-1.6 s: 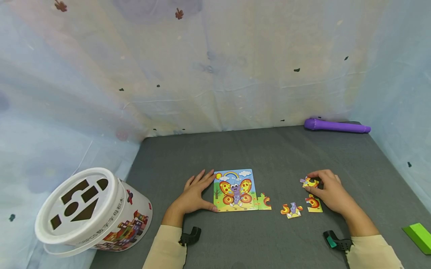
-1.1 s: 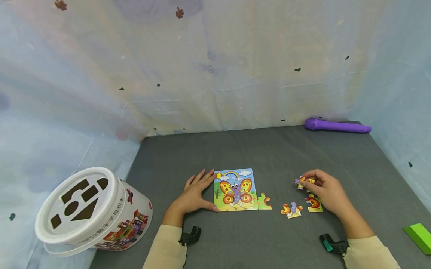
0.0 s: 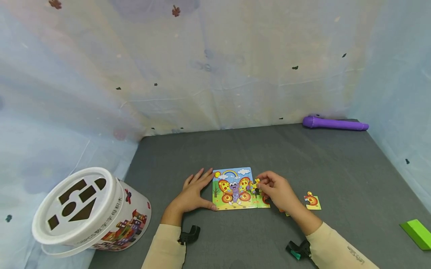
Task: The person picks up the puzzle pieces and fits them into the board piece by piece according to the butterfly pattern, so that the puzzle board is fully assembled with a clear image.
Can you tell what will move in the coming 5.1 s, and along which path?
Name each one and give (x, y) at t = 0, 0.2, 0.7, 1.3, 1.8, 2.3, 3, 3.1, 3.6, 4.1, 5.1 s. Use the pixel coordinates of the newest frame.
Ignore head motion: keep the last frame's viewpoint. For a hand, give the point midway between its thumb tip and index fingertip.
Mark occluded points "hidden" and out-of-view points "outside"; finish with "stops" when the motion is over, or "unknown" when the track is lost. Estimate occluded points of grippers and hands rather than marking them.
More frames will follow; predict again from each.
yellow upper-wing puzzle piece: (257, 186) (251, 185) (246, 184) stops
green corner puzzle piece: (263, 203) (263, 203) (263, 203) (263, 203) (263, 203) (263, 203) (263, 203) (263, 203) (263, 203) (262, 201) (249, 200)
right hand: (255, 184) (250, 182) (246, 181) (244, 182) (243, 182) (242, 181) (261, 171) (268, 171) (275, 174) (260, 201) (247, 200)

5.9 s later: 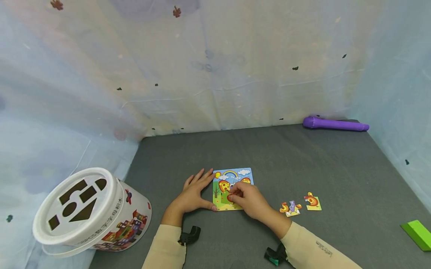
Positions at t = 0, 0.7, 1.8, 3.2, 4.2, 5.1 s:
purple butterfly-body puzzle piece: (291, 208) (291, 208) (291, 208) (291, 208) (290, 205) (244, 202)
right hand: (226, 198) (221, 200) (218, 214) (285, 184) (290, 203) (246, 201)

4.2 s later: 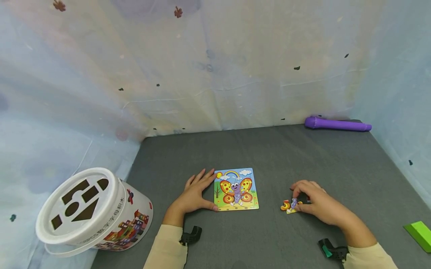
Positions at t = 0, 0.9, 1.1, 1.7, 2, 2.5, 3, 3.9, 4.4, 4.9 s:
purple butterfly-body puzzle piece: (292, 205) (246, 202) (237, 199) stops
right hand: (292, 204) (248, 201) (240, 200) (237, 199) (235, 201) (227, 221) (227, 221) (242, 206) (289, 183) (314, 184)

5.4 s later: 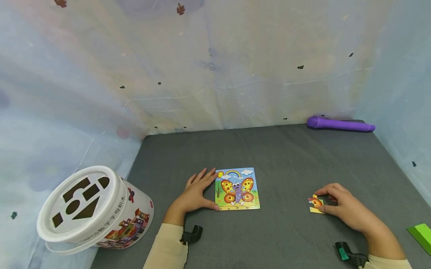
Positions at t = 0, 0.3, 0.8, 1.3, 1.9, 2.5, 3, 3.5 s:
orange lower-wing corner puzzle piece: (317, 205) (317, 206) (294, 207) (265, 207) (251, 197) stops
right hand: (313, 201) (314, 202) (290, 203) (265, 203) (250, 194) (249, 197) (241, 208) (241, 215)

